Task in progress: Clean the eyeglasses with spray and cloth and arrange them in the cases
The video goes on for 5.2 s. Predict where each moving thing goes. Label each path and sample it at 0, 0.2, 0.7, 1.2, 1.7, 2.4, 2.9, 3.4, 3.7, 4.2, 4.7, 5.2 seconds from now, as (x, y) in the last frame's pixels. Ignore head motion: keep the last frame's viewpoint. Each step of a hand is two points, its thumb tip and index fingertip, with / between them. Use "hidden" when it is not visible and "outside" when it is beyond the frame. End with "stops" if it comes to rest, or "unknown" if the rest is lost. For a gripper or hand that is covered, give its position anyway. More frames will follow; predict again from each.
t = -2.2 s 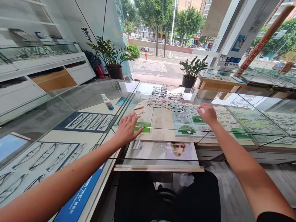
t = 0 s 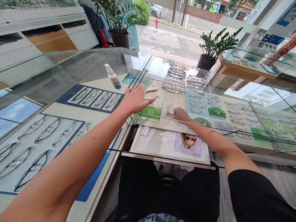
bunch of light metal eyeglasses: (197, 88) (197, 88) (197, 88) (197, 88) (197, 88) (197, 88) (193, 86) (174, 146) (172, 124) (174, 103) (171, 108) (172, 109)
right hand: (176, 116)/(174, 116) (175, 116)/(174, 116) (175, 120)/(174, 120) (174, 122)/(173, 122) (165, 145)/(169, 147) (197, 89)/(197, 91) (196, 90)/(195, 92) (182, 144)/(181, 146) (177, 126)/(176, 128) (177, 104)/(176, 105) (174, 109)/(174, 110) (176, 107)/(175, 108)

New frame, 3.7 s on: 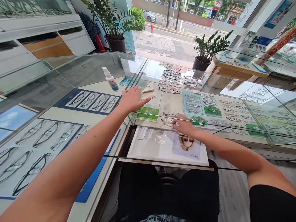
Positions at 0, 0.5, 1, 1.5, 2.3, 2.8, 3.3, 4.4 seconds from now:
bunch of light metal eyeglasses: (169, 123) (170, 103) (167, 107) (169, 108) (169, 106) stops
right hand: (174, 125)/(173, 127) (174, 104)/(173, 106) (172, 109)/(171, 110) (173, 107)/(172, 109) (171, 109)/(171, 111) (172, 114)/(172, 115) (171, 114)/(171, 116) (192, 84)/(191, 84)

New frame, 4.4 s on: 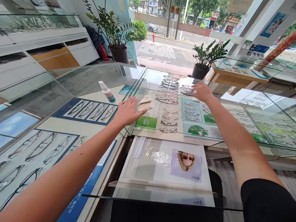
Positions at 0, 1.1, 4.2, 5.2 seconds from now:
bunch of dark oval eyeglasses: (187, 93) (181, 128) (168, 110) (168, 108)
right hand: (191, 93)/(190, 93) (188, 131)/(188, 132) (169, 111)/(171, 116) (193, 87)/(193, 89)

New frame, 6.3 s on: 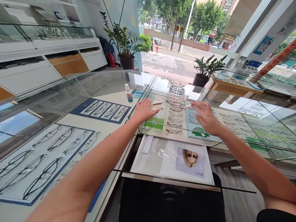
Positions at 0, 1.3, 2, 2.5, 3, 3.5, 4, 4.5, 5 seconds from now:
bunch of thin wire eyeglasses: (189, 106) hidden hidden hidden hidden hidden (179, 104) stops
bunch of black and metal eyeglasses: (175, 103) (175, 103) (175, 103) (175, 103) (175, 103) (175, 103) (175, 103) (177, 101) (176, 111)
left hand: (159, 109)/(152, 100) (153, 109)/(150, 103) (152, 110)/(149, 104) (153, 108)/(149, 102) (154, 106)/(151, 102) (145, 102)/(145, 102) (169, 103)/(169, 102) (172, 103)/(170, 102) (170, 113)/(168, 111)

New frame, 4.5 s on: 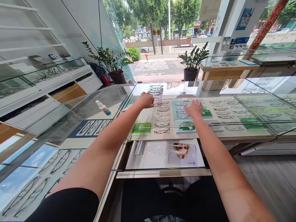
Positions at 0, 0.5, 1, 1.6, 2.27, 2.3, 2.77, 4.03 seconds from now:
bunch of black and metal eyeglasses: (157, 102) (151, 113) (149, 148) (146, 127) (145, 126) (145, 126) hidden (144, 127)
left hand: (153, 106)/(152, 105) (146, 116)/(145, 115) (143, 148)/(143, 150) (142, 127)/(143, 128) (140, 127)/(140, 128) (140, 127)/(140, 128) unknown

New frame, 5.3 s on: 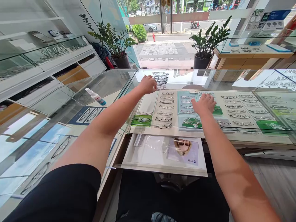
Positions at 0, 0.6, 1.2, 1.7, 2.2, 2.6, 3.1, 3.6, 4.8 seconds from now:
bunch of pinkish metal eyeglasses: (160, 87) (153, 128) (154, 135) (152, 109) (150, 110) (150, 109) (150, 108) (150, 106) (150, 106)
left hand: (155, 89)/(155, 90) (145, 127)/(144, 129) (150, 136)/(148, 137) (150, 109)/(150, 112) (153, 112)/(148, 111) (151, 111)/(147, 111) (151, 108)/(146, 109) (151, 105)/(147, 109) (148, 106)/(147, 106)

